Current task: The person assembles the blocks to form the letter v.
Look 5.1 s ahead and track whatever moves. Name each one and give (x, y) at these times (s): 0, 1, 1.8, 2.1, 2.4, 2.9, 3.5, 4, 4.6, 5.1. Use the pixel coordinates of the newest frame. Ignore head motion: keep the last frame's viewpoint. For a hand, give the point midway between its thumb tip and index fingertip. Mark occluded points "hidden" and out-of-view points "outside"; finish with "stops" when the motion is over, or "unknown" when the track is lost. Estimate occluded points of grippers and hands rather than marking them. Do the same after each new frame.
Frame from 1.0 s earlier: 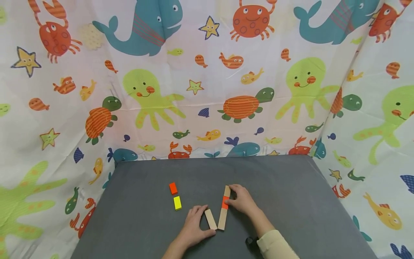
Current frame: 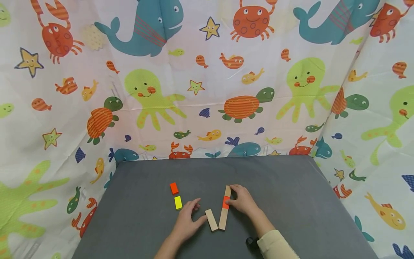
yellow block: (178, 203) (178, 203) (179, 203) (179, 202) (181, 204) (183, 204) (187, 200) (192, 196) (195, 195) (196, 195)
left hand: (206, 206) (193, 203) (184, 204) (183, 202) (183, 202) (186, 203) (190, 199) (195, 196) (198, 194) (199, 194)

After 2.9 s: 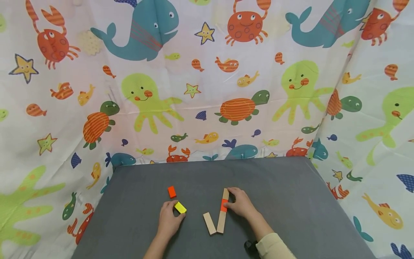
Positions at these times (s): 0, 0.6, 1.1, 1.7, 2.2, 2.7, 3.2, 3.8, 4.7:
yellow block: (180, 208) (185, 203) (189, 200) (192, 198) (193, 198) (195, 198) (197, 199) (201, 201) (204, 206)
left hand: (184, 207) (188, 202) (193, 199) (195, 198) (197, 197) (199, 197) (201, 197) (204, 200) (207, 205)

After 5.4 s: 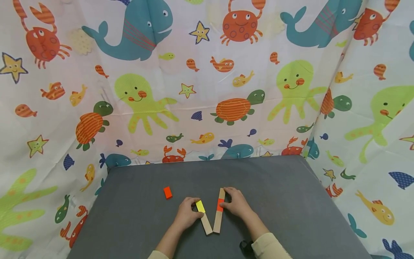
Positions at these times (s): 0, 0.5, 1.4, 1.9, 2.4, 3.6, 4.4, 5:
left hand: (204, 206) (201, 204) (192, 196) (184, 190) (178, 187) (169, 192) (172, 194) (174, 194)

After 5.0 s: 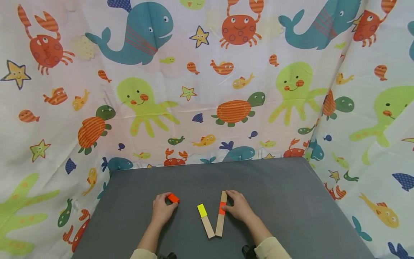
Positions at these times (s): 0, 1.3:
red-orange block: (173, 199) (192, 195)
left hand: (176, 197) (194, 194)

